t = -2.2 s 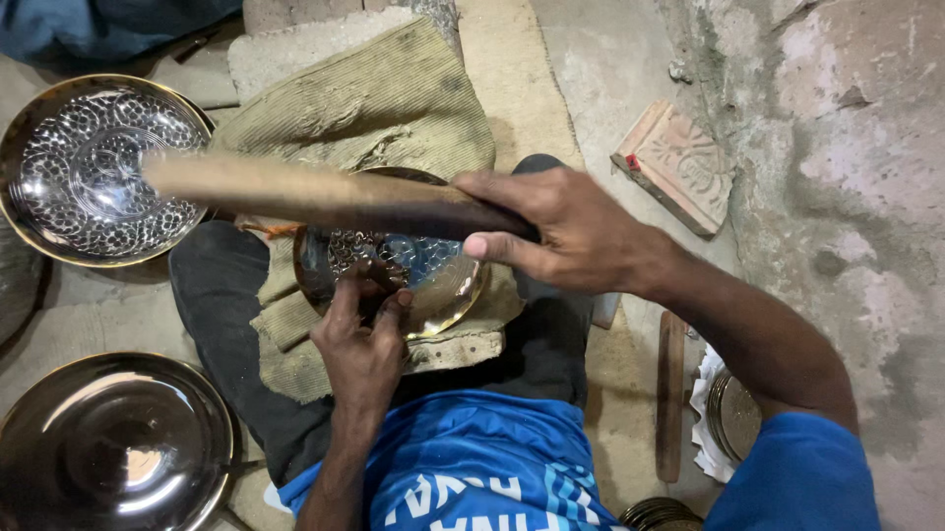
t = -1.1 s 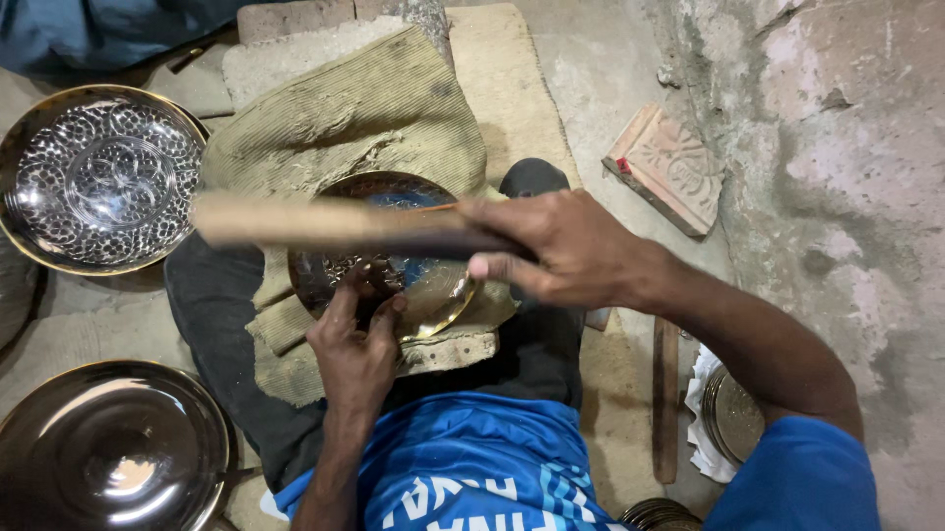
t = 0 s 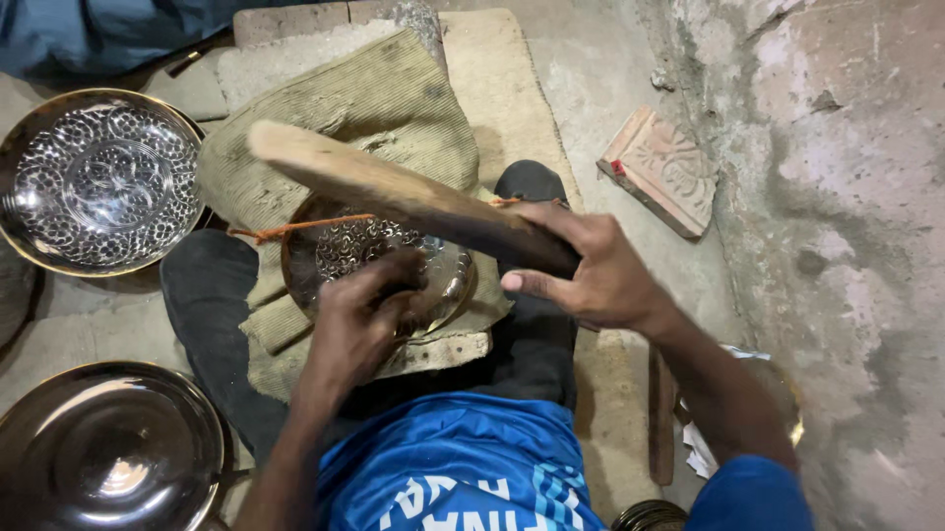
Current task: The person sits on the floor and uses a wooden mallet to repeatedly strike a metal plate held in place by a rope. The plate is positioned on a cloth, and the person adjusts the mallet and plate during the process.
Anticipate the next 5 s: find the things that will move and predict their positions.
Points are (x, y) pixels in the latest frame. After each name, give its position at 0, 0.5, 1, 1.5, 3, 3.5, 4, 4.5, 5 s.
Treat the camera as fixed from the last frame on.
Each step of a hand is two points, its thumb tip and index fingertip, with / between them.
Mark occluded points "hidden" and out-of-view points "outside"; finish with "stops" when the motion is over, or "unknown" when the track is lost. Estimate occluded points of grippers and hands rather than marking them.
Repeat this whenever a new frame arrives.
wooden mallet stick: (421, 204) (470, 211) (463, 197) (451, 195) (474, 216) (479, 164) (496, 187) (437, 124) (490, 175)
small metal punch: (409, 277) (420, 272) (407, 270) (410, 266) (419, 269) (370, 260) (391, 270) (384, 272) (389, 279)
left hand: (405, 294)/(422, 263) (398, 296)/(425, 259) (412, 295)/(408, 246) (410, 289)/(413, 247) (408, 295)/(417, 252) (381, 273)/(370, 226) (411, 289)/(394, 254) (402, 286)/(390, 269) (400, 290)/(390, 267)
right hand: (510, 286)/(508, 214) (536, 282)/(533, 235) (533, 268)/(534, 214) (531, 261)/(528, 207) (527, 281)/(514, 230) (477, 270)/(496, 246) (488, 272)/(490, 232) (499, 200)/(469, 167) (499, 160)/(499, 144)

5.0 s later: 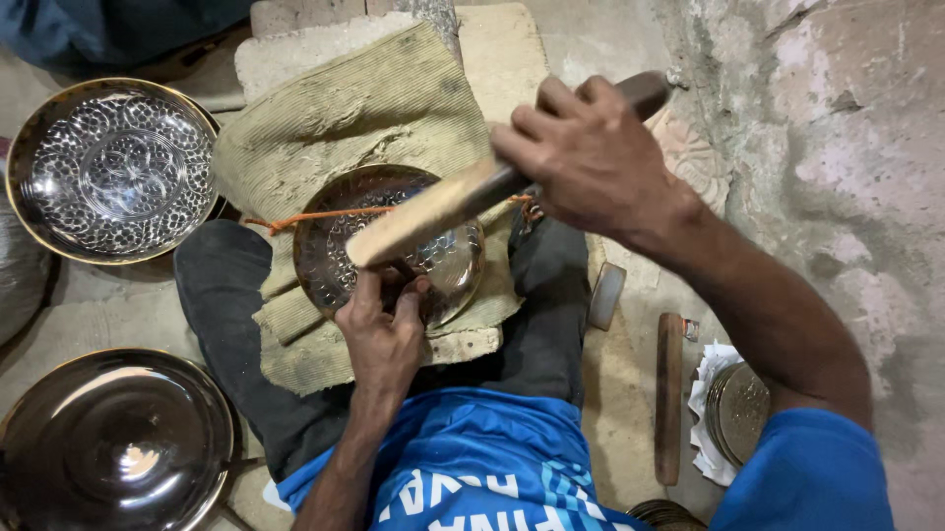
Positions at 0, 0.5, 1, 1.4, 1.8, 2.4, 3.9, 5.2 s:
wooden mallet stick: (502, 171) (488, 186) (455, 170) (497, 185) (486, 177) (459, 173) (503, 185) (500, 170)
left hand: (409, 284)/(400, 261) (420, 281)/(397, 259) (413, 287)/(403, 255) (411, 283)/(402, 257) (395, 286)/(390, 243) (408, 285)/(394, 259) (394, 289)/(396, 246) (400, 279)/(401, 244)
right hand: (512, 156)/(512, 140) (519, 187)/(503, 146) (530, 180)/(502, 138) (520, 179)/(499, 157) (525, 167)/(501, 139) (517, 172)/(494, 139) (517, 185)/(503, 159) (523, 189)/(558, 159)

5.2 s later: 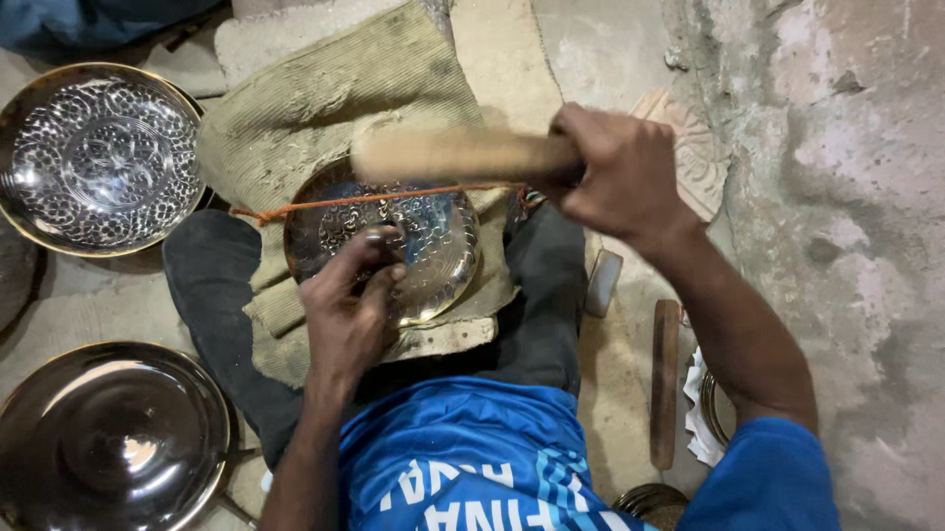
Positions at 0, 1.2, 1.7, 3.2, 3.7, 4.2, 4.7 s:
wooden mallet stick: (495, 156) (418, 215) (421, 198) (429, 160) (430, 189) (444, 177) (423, 185)
small metal punch: (388, 248) (387, 264) (403, 247) (395, 240) (401, 237) (393, 229) (394, 229)
left hand: (394, 268)/(394, 233) (404, 266)/(400, 235) (404, 275)/(407, 236) (395, 260)/(398, 222) (396, 258)/(407, 226) (388, 250)/(399, 206) (397, 255)/(394, 212)
right hand: (518, 175)/(554, 144) (507, 208)/(480, 180) (497, 231)/(472, 194) (501, 211)/(499, 180) (532, 222)/(503, 183) (513, 269)/(517, 184) (515, 260)/(510, 192)

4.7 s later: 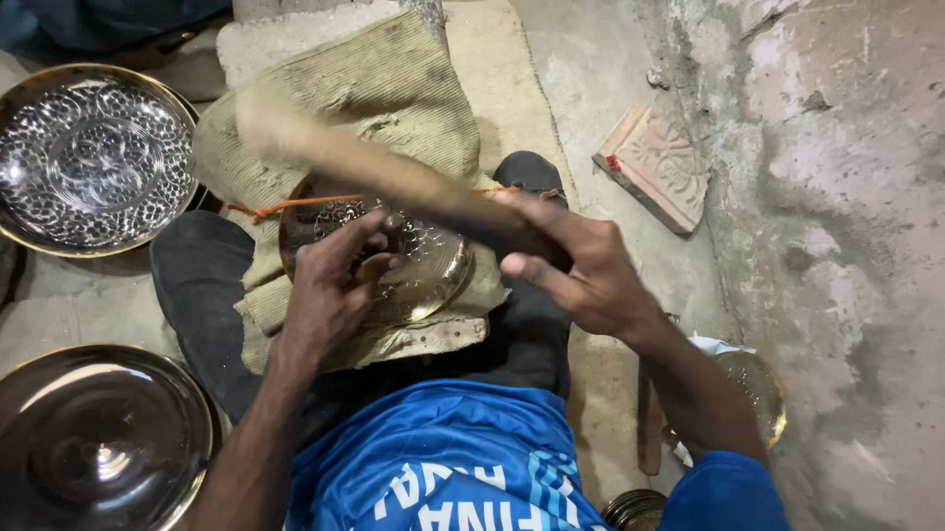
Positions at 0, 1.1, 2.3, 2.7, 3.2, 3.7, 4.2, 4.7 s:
wooden mallet stick: (416, 187) (415, 225) (425, 206) (389, 200) (324, 186) (346, 200) (362, 210) (358, 209)
small metal punch: (385, 233) (385, 248) (379, 237) (364, 246) (363, 249) (362, 251) stops
left hand: (389, 259)/(387, 216) (385, 262)/(395, 242) (382, 252)/(392, 220) (388, 259)/(372, 243) (383, 259)/(366, 237) (383, 259)/(369, 245) (379, 262)/(364, 231) (378, 264)/(366, 228)
right hand: (506, 262)/(502, 195) (490, 293)/(493, 233) (500, 275)/(505, 219) (490, 283)/(490, 198) (453, 263)/(428, 173) (465, 271)/(440, 188) (465, 273)/(441, 197) (461, 271)/(435, 196)

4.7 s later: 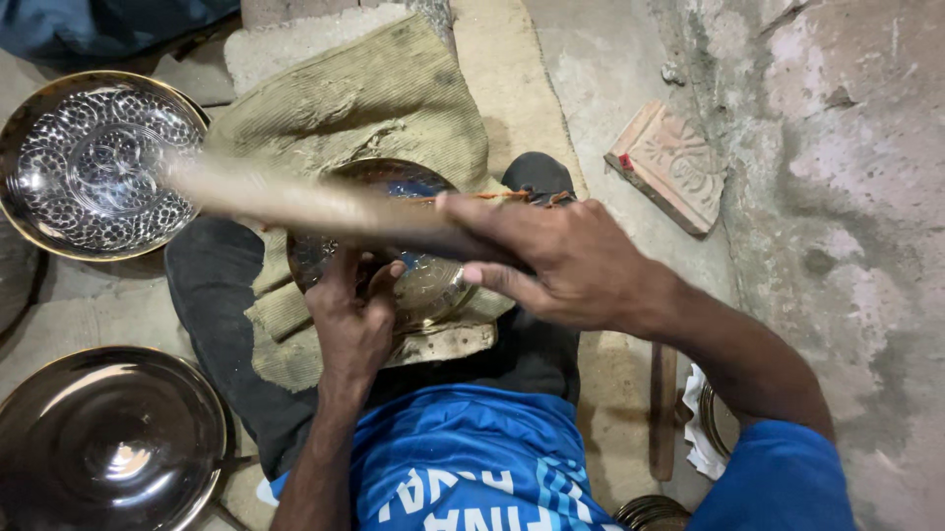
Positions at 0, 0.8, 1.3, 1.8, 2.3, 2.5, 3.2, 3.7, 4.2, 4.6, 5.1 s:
wooden mallet stick: (366, 215) (397, 228) (399, 232) (351, 139) (312, 105) (326, 131) (341, 147) (381, 168) (456, 188) (409, 198) (454, 192)
small metal punch: (372, 260) (372, 260) (370, 263) (363, 267) (368, 267) (369, 267) (374, 265) (374, 268) (378, 277) (373, 271) (371, 293)
left hand: (387, 268)/(376, 232) (379, 277)/(377, 227) (378, 274)/(371, 230) (389, 274)/(372, 261) (396, 271)/(375, 255) (397, 273)/(376, 258) (400, 271)/(377, 254) (400, 274)/(380, 257) (394, 282)/(385, 259) (397, 275)/(375, 261) (399, 273)/(376, 253)
right hand: (470, 277)/(443, 201) (481, 286)/(459, 222) (486, 280)/(456, 220) (496, 280)/(493, 183) (458, 159)/(425, 104) (460, 133)/(422, 83) (477, 130)/(440, 95) (480, 193)/(452, 124) (462, 178)/(457, 150) (492, 183)/(452, 147) (473, 174)/(471, 153)

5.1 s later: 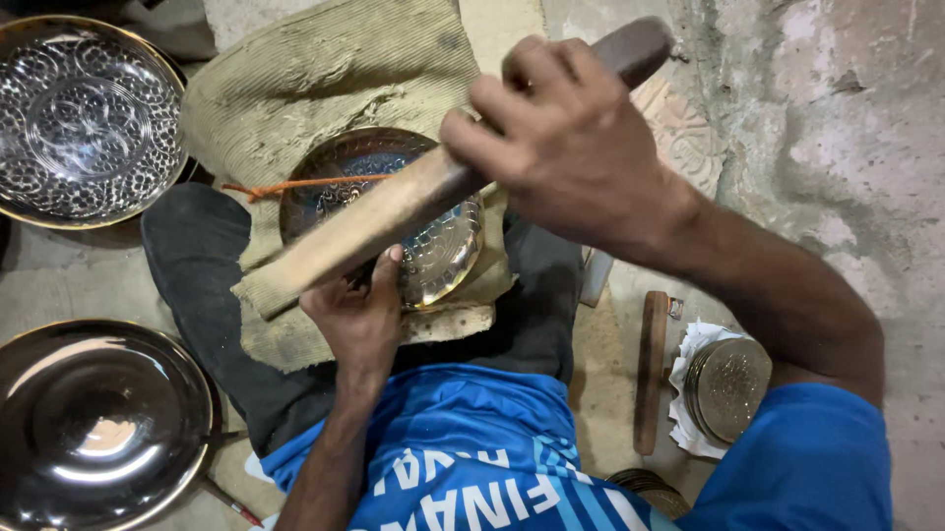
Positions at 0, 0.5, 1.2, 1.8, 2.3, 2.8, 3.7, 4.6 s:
wooden mallet stick: (455, 167) (501, 152) (499, 211) (626, 186) (585, 227) (541, 237) (586, 248) (513, 215)
small metal punch: (363, 270) (381, 230) (446, 233) (457, 234) (457, 235) (455, 236) (459, 251) (441, 232)
left hand: (393, 249)/(368, 228) (407, 248)/(407, 229) (427, 248)/(466, 224) (433, 255)/(464, 220) (432, 252)/(466, 217) (427, 257)/(469, 221) (432, 268)/(464, 247) (435, 266)/(451, 211)
right hand: (474, 148)/(474, 125) (533, 237)/(558, 204) (545, 249)/(557, 236) (556, 247)/(568, 238) (548, 255)/(567, 257) (538, 269)/(563, 269) (541, 272)/(559, 259) (533, 289)/(553, 242)

